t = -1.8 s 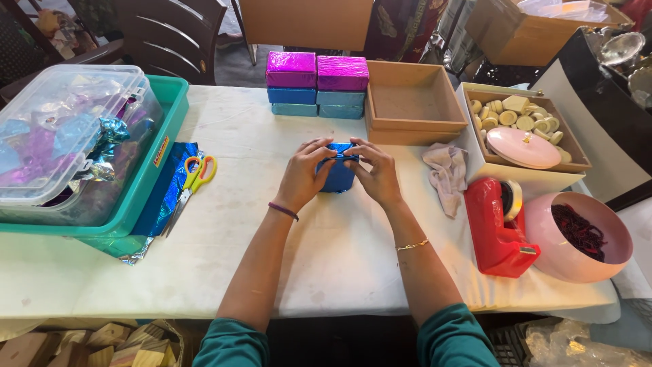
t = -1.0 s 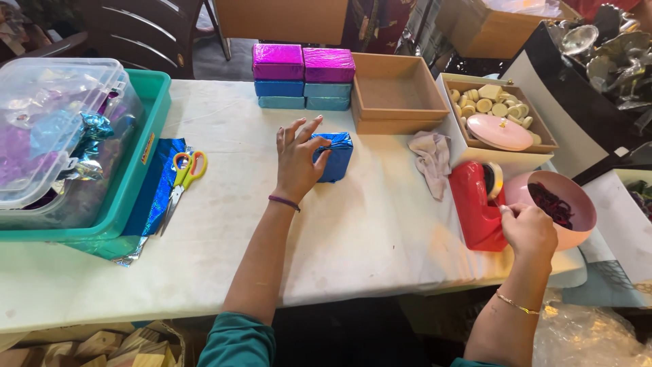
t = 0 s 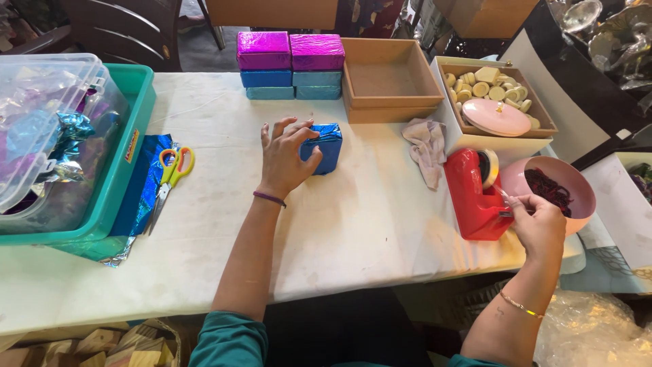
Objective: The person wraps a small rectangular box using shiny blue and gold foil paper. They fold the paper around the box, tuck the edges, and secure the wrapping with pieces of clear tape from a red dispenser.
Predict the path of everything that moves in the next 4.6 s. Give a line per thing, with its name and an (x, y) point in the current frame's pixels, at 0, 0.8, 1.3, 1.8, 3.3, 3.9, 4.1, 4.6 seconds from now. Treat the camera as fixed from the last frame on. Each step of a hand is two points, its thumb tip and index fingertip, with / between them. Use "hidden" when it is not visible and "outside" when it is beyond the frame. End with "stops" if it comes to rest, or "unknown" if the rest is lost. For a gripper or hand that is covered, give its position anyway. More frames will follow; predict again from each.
piece of clear tape: (504, 196) (508, 222) (432, 204) (340, 143) (328, 136) (327, 133) stops
right hand: (510, 199)/(514, 202) (511, 220)/(526, 214) (433, 205)/(434, 200) (347, 145)/(357, 119) (332, 135)/(344, 119) (329, 125)/(342, 111) stops

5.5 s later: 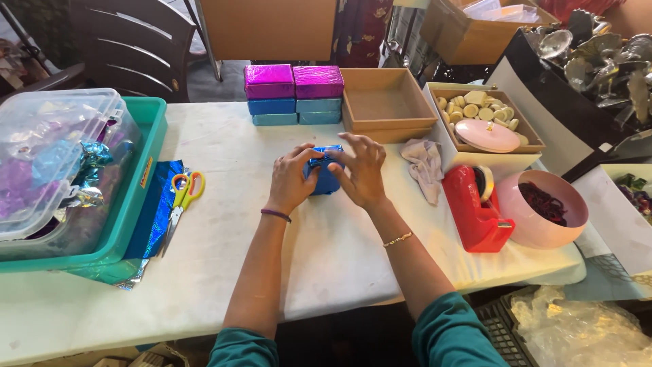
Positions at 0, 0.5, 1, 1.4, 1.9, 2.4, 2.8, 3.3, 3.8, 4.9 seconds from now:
small box wrapped in shiny blue foil: (325, 171) (333, 169) (344, 163) (339, 134) (338, 161) (336, 160) (343, 155) (337, 161) (337, 156) (337, 163)
left hand: (317, 169)/(320, 156) (326, 173)/(323, 141) (336, 181)/(331, 152) (325, 160)/(313, 143) (311, 150)/(303, 135) (302, 155)/(298, 141) (339, 164)/(324, 163) (327, 170)/(316, 160) (336, 162)/(301, 128) (333, 157)/(329, 158)
right hand: (333, 162)/(336, 150) (335, 181)/(349, 134) (343, 180)/(348, 136) (356, 163)/(377, 124) (356, 172)/(357, 147) (358, 168)/(357, 146) (362, 165)/(359, 142) (345, 182)/(351, 160) (335, 182)/(339, 160) (342, 166)/(339, 151)

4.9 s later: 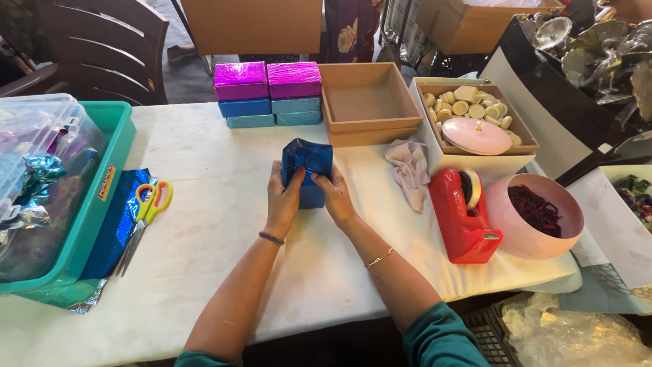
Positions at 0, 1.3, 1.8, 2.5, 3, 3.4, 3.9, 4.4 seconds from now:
left hand: (301, 168)/(298, 169) (309, 172)/(280, 144) (309, 175)/(287, 148) (308, 173)/(288, 150) (309, 170)/(286, 148) (281, 172)/(286, 149) (301, 176)/(298, 154) (303, 177)/(294, 150)
right hand: (314, 176)/(312, 159) (315, 171)/(313, 171) (313, 171)/(341, 115) (303, 170)/(314, 134) (312, 177)/(318, 146) (314, 175)/(329, 142) (314, 175)/(326, 143) (303, 127)/(315, 128)

